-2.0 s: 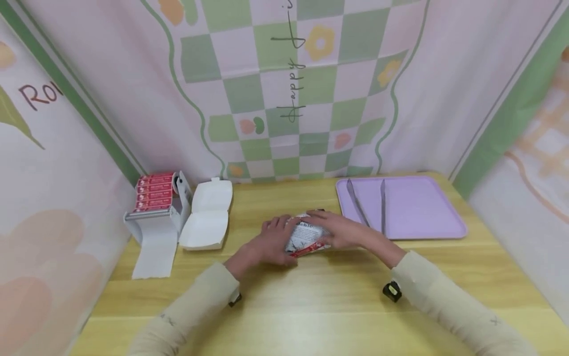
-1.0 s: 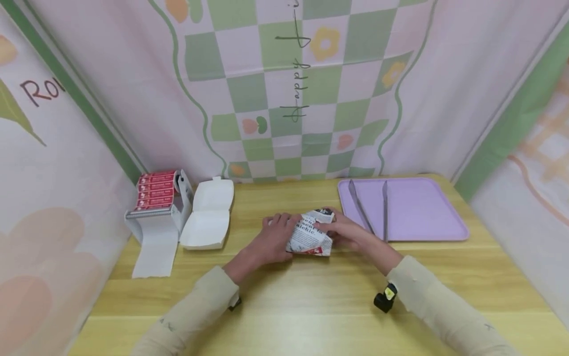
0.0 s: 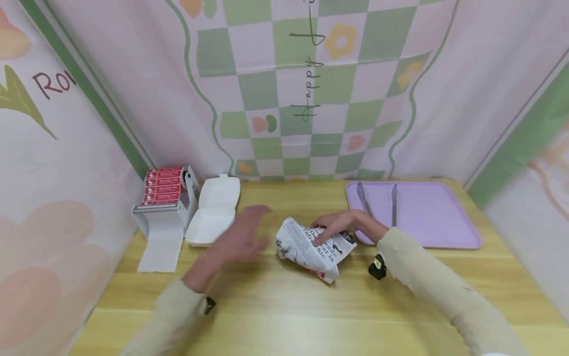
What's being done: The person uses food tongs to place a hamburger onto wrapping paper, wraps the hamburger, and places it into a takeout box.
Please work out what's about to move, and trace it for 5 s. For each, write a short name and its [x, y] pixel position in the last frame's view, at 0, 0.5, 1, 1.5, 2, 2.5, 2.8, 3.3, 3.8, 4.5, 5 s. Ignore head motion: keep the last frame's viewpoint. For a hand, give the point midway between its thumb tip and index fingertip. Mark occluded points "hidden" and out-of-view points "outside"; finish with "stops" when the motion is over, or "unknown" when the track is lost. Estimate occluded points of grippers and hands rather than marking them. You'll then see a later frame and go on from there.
hamburger wrapped in printed paper: [311, 249] [316, 247] [323, 246] [330, 243] [316, 233] [302, 241] [300, 242] [298, 241] [297, 239] [300, 241] [311, 244]
white clamshell takeout box with red lid print: [214, 212] [218, 212] [227, 212] [274, 222] [301, 204] [302, 205] [298, 206] [304, 212] stops
left hand: [280, 226] [209, 226] [223, 233] [267, 238] [294, 244] [305, 252] [304, 250] [304, 248] [293, 248] [294, 235] [323, 247]
right hand: [323, 236] [329, 234] [335, 234] [342, 229] [326, 222] [313, 231] [309, 226] [309, 244] [307, 243] [310, 247] [331, 191]

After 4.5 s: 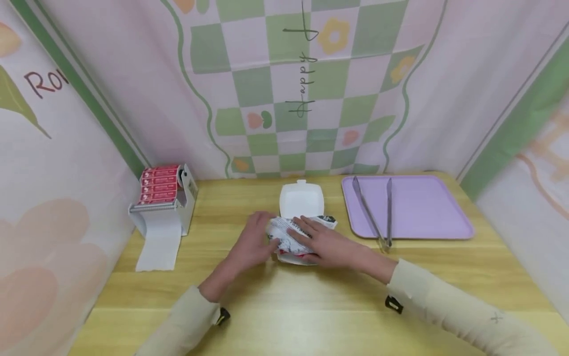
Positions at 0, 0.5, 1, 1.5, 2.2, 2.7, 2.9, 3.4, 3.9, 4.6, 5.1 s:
hamburger wrapped in printed paper: [297, 236] [307, 237] [303, 236] [309, 240] [280, 225] stops
white clamshell takeout box with red lid print: [301, 209] [301, 209] [301, 206] [300, 211] [301, 224] stops
left hand: [291, 230] [320, 242] [322, 246] [323, 240] [298, 260] [308, 252] [310, 249] [311, 247] stops
right hand: [307, 242] [327, 186] [320, 184] [317, 205] [313, 223] [307, 237] stops

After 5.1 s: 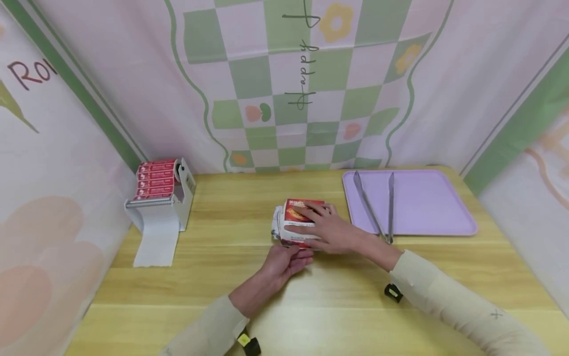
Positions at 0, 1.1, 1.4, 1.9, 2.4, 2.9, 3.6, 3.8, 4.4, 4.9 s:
left hand: [314, 241] [316, 245] [312, 244] [311, 245] [317, 247] [324, 245] [305, 227] [315, 231] [315, 237] [315, 236]
right hand: [307, 235] [310, 237] [311, 237] [311, 239] [311, 240] [311, 242] [315, 235] [319, 234] [326, 239] [327, 235]

